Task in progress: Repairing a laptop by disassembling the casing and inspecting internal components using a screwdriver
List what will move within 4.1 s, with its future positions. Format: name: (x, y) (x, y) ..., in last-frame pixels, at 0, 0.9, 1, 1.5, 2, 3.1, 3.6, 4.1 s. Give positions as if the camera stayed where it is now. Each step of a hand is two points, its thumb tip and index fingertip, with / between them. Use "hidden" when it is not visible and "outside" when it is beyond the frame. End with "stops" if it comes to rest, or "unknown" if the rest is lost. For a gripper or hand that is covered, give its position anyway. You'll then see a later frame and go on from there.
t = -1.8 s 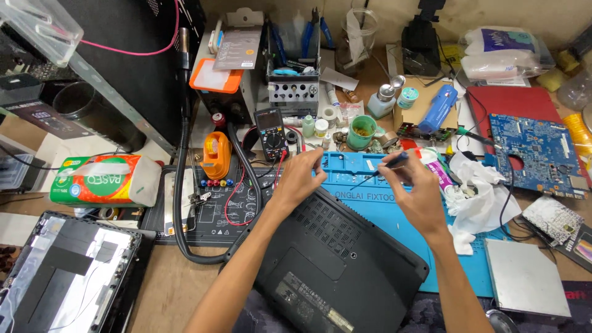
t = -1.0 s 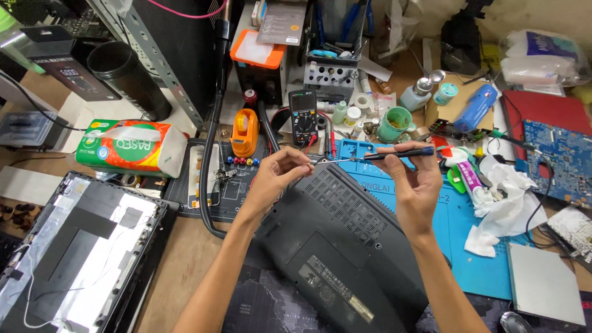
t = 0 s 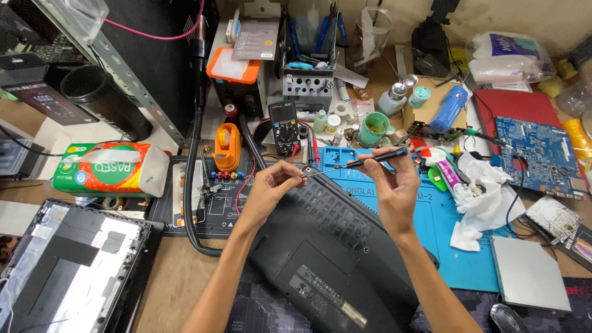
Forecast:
black and blue precision screwdriver: (364, 161) (320, 136) stops
right hand: (369, 160)/(373, 154) (323, 137)/(332, 115) (320, 137)/(327, 115) (318, 132)/(324, 115) (318, 128)/(325, 114) (318, 129)/(332, 116) (311, 130)/(326, 119) (316, 132)/(326, 121)

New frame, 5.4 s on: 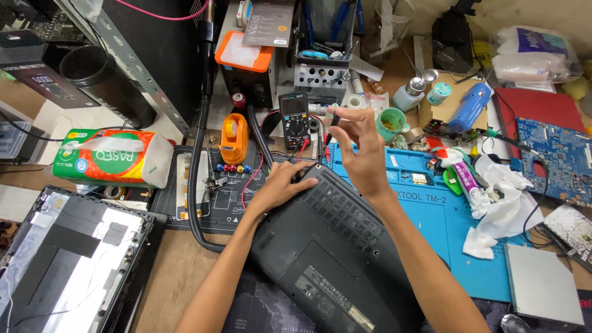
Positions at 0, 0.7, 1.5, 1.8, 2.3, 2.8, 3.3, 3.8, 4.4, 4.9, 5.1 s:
black laptop: (339, 258) (340, 258) (339, 259) (341, 258) (351, 261) (356, 262) (356, 262) (348, 264) (347, 264) (356, 252) (354, 253)
black and blue precision screwdriver: (330, 134) (335, 137) (328, 130) (348, 140) (405, 165) (407, 163) (427, 164) (384, 194) (383, 199) (394, 193) (392, 194)
left hand: (316, 185)/(314, 165) (316, 184)/(314, 165) (316, 184)/(314, 165) (314, 182)/(313, 165) (328, 168)/(327, 153) (337, 154)/(337, 150) (327, 153)/(322, 154) (278, 195)/(278, 195) (270, 199)/(270, 194) (284, 176)/(284, 177) (281, 178)/(278, 181)
right hand: (331, 128)/(338, 115) (334, 128)/(348, 115) (323, 131)/(334, 110) (352, 133)/(366, 113) (408, 161)/(425, 144) (408, 163)/(424, 143) (427, 161)/(440, 140) (366, 202)/(373, 199) (364, 206)/(374, 212) (376, 197)/(386, 206) (375, 200)/(385, 208)

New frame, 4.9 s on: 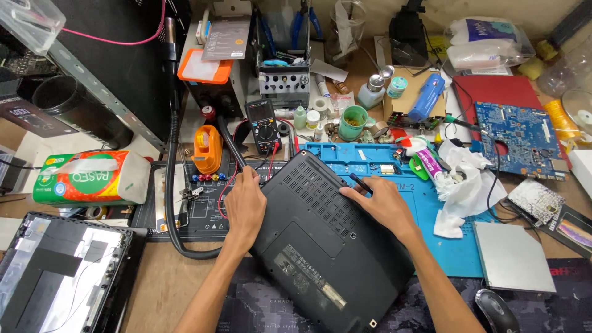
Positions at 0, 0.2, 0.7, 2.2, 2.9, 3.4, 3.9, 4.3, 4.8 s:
black laptop: (327, 242) (326, 244) (324, 248) (304, 252) (305, 249) (305, 247) (307, 247) stops
black and blue precision screwdriver: (361, 183) (360, 185) (348, 161) (246, 197) (220, 201) (215, 199) (222, 200) (223, 200) (210, 204)
left hand: (255, 178)/(256, 179) (253, 180)/(252, 183) (244, 191)/(247, 191) (208, 216)/(215, 214) (222, 221)/(225, 202) (222, 221)/(224, 203) (224, 222)/(227, 205) (225, 222)/(229, 206) (227, 222)/(232, 208)
right hand: (344, 189)/(356, 197) (344, 191)/(356, 199) (349, 168)/(345, 159) (243, 198)/(251, 190) (225, 206)/(225, 189) (211, 212)/(216, 192) (221, 204)/(229, 191) (223, 207)/(232, 196) (210, 207)/(206, 196)

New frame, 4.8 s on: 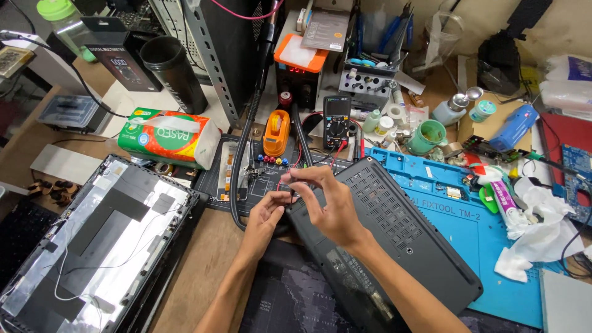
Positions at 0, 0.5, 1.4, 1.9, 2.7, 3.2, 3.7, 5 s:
black laptop: (380, 250) (381, 248) (380, 249) (381, 249) (392, 254) (382, 254) (381, 253) (395, 250)
black and blue precision screwdriver: (292, 183) (302, 182) (297, 182) (305, 178) (480, 176) (481, 186) (458, 194) (455, 163)
left hand: (284, 206)/(291, 194) (282, 207)/(289, 195) (281, 208)/(291, 196) (282, 207)/(291, 196) (341, 193)/(348, 191) (367, 169)/(368, 161) (380, 167)/(358, 158) (312, 210)/(308, 209)
right hand: (292, 186)/(291, 174) (294, 189)/(304, 177) (299, 181)/(302, 172) (301, 181)/(310, 162) (488, 169)/(493, 155) (485, 180)/(483, 172) (453, 198)/(449, 192) (431, 172)/(457, 158)

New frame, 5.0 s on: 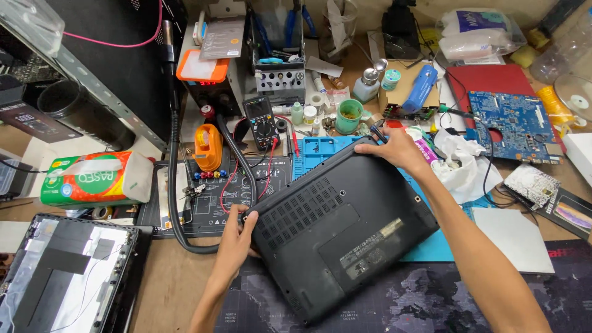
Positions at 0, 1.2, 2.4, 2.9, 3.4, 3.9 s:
black and blue precision screwdriver: (377, 134) (384, 162) (383, 153) (381, 150) stops
left hand: (254, 213)/(253, 214) (285, 224)/(280, 230) (310, 148)/(309, 146) (308, 148)/(309, 150) (307, 150)/(307, 152) (304, 146)/(304, 148)
right hand: (356, 148)/(381, 129) (376, 165)/(377, 157) (385, 154)/(392, 146) (383, 151)/(390, 144) (380, 151)/(389, 143) (384, 150)/(394, 143)

